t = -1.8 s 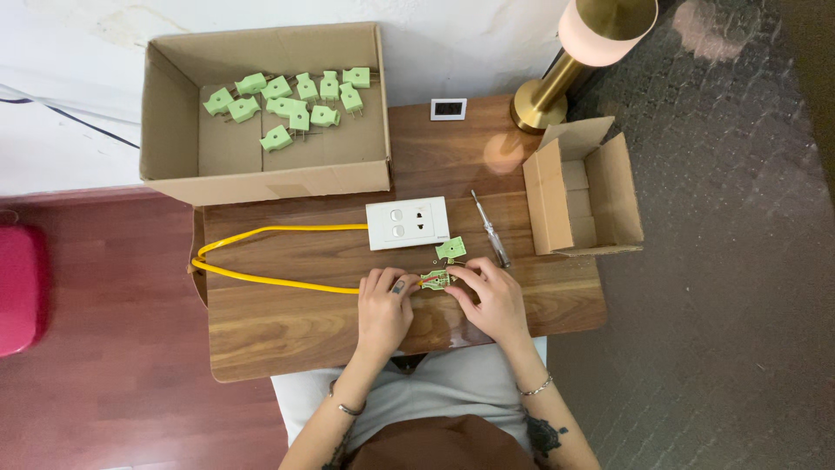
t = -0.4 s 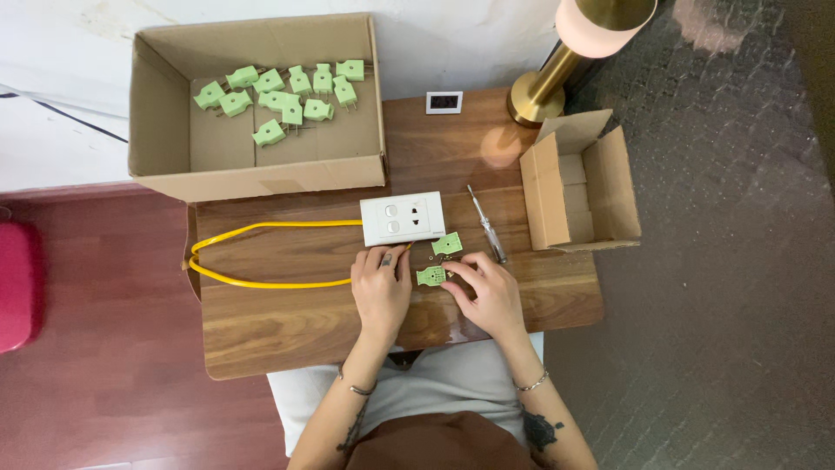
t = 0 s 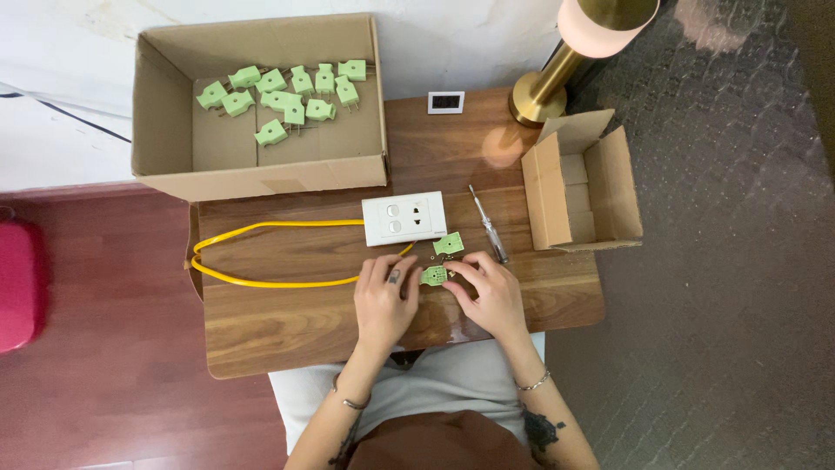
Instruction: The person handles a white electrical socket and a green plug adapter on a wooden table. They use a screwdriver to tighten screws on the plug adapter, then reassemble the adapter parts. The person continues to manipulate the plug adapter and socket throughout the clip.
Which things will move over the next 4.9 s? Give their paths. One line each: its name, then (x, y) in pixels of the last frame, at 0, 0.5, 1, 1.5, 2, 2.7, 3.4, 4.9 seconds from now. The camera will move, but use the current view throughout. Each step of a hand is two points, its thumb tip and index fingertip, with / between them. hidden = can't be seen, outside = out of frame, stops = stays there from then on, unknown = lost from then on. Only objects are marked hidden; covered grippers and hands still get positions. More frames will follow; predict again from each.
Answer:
left hand: (417, 268)/(416, 258) (431, 284)/(427, 267) stops
right hand: (445, 283)/(446, 267) (462, 270)/(457, 269) (463, 267)/(457, 266) (460, 269)/(459, 269) (458, 272)/(457, 272) (450, 280)/(448, 280) (452, 278)/(447, 280) (455, 271)/(453, 270)

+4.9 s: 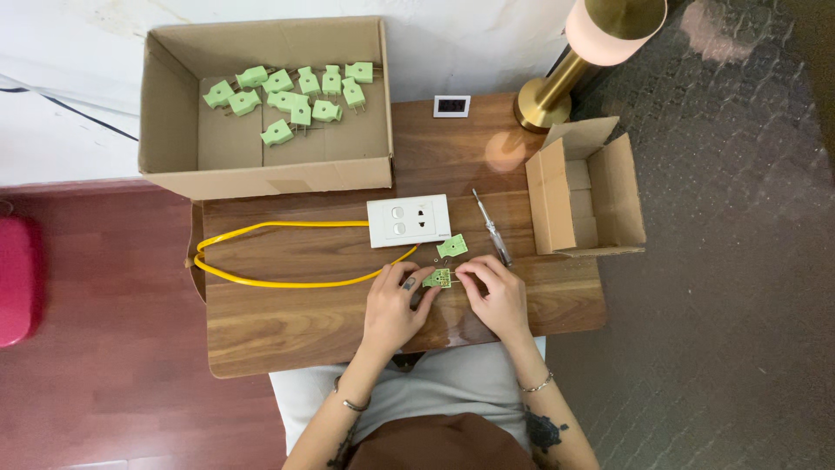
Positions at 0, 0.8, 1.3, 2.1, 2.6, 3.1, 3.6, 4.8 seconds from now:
green plug cover half: (453, 247) (453, 247) (451, 247) (460, 249) (464, 247) (464, 246) (464, 247) (456, 265)
right hand: (459, 274)/(457, 273) (460, 273)/(456, 272) (465, 259)/(456, 246) (468, 257)/(467, 249) (472, 255)/(471, 239) (470, 255)/(472, 235) (462, 260)/(471, 237) (457, 278)/(459, 256)

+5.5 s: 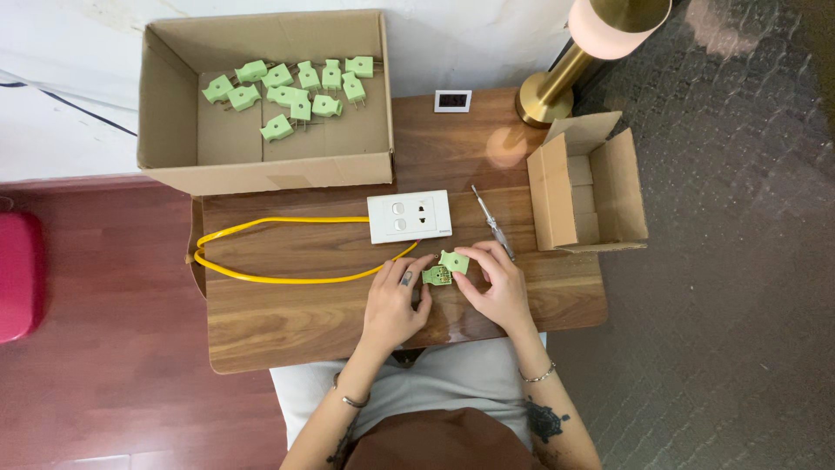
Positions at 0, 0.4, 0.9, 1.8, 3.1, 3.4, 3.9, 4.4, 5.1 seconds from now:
green plug cover half: (454, 262) (447, 266) (440, 273) stops
left hand: (423, 289)/(434, 256) (424, 286)/(429, 260) (426, 285)/(431, 258) (426, 282)/(430, 263) (424, 281)/(435, 274) (416, 273)/(437, 261) (410, 272)/(414, 266) (413, 271)/(412, 268) (430, 280)/(431, 276)
right hand: (456, 275)/(458, 252) (452, 278)/(451, 257) (444, 283)/(443, 263) (443, 284)/(441, 264) (446, 285)/(449, 282) stops

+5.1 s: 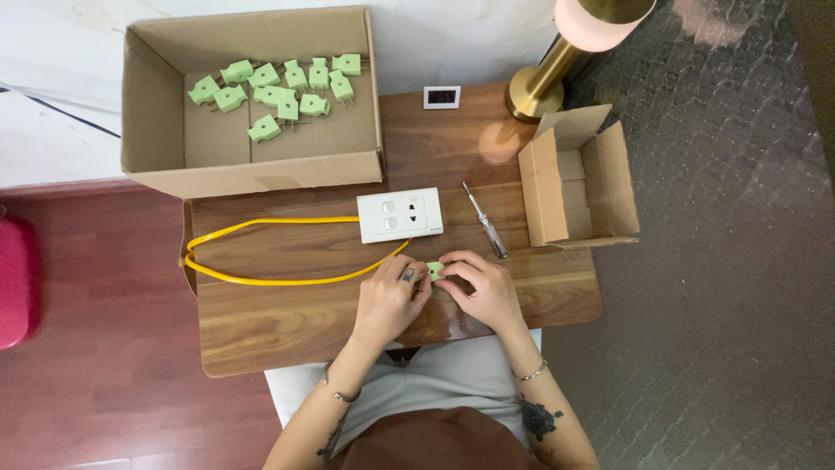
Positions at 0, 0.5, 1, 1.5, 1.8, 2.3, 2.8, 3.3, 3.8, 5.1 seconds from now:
green plug base half: (433, 274) (437, 269) (435, 271) (433, 271) (431, 273) (430, 267) (433, 263) (432, 255) (445, 257) (440, 258)
green plug cover half: (433, 272) (437, 267) (435, 267) (433, 267) (431, 270) (428, 266) (433, 263) (432, 255) (445, 256) (440, 257)
brass plug prong: hidden hidden hidden hidden hidden (444, 264) (444, 245) (440, 242) (453, 244) (453, 245)
brass plug prong: hidden hidden hidden hidden hidden (442, 257) (436, 244) (440, 239) (453, 242) (445, 240)
left hand: (422, 278)/(422, 275) (427, 277)/(427, 274) (429, 282)/(429, 274) (426, 285)/(431, 274) (418, 284)/(431, 274) (415, 281)/(428, 266) (425, 272)/(431, 259) (425, 267)/(424, 253) (438, 267)/(437, 253) (439, 271)/(441, 259)
right hand: (439, 280)/(441, 278) (440, 280)/(442, 278) (440, 280)/(441, 277) (440, 279)/(441, 277) (438, 278)/(439, 269) (456, 260)/(450, 258) (448, 264)/(448, 259) (450, 262)/(449, 260) (452, 262)/(453, 262) (478, 250)/(474, 238)

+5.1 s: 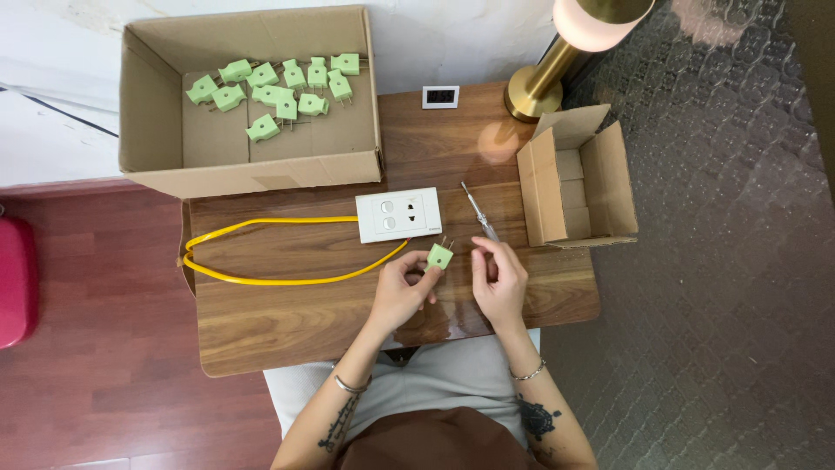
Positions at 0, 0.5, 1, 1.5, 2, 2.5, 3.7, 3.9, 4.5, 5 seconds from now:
clear-handled screwdriver: (484, 219) (483, 221) (480, 232) (483, 263) (472, 281) stops
right hand: (477, 251)/(473, 238) (482, 245)/(495, 225) (484, 250)/(488, 239) (498, 278)/(496, 267) (493, 294)/(483, 292) (489, 294)/(481, 294) (472, 291)/(476, 274) (475, 287)/(477, 273) (480, 289)/(470, 268) (470, 285)/(474, 266)

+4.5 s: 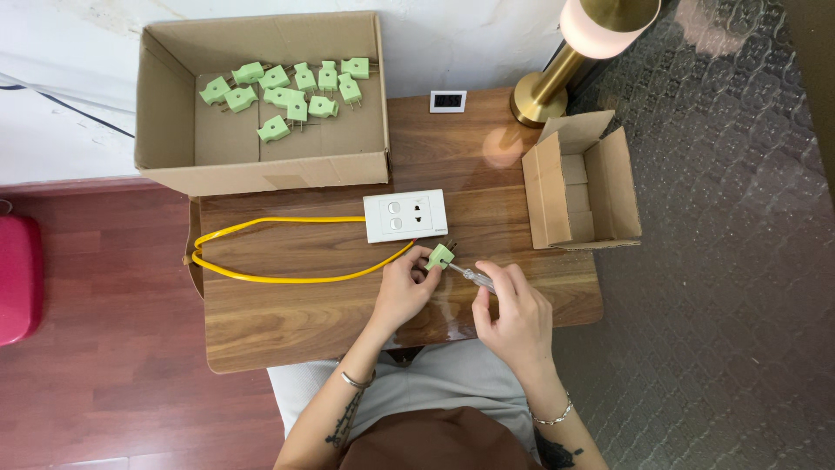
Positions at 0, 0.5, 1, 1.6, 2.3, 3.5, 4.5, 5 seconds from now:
right hand: (485, 289)/(475, 267) (475, 284)/(479, 266) (477, 287)/(474, 264) (474, 283)/(477, 264) (472, 288)/(475, 269) (474, 289)/(472, 266) (472, 289)/(477, 280) (472, 285)/(487, 291)

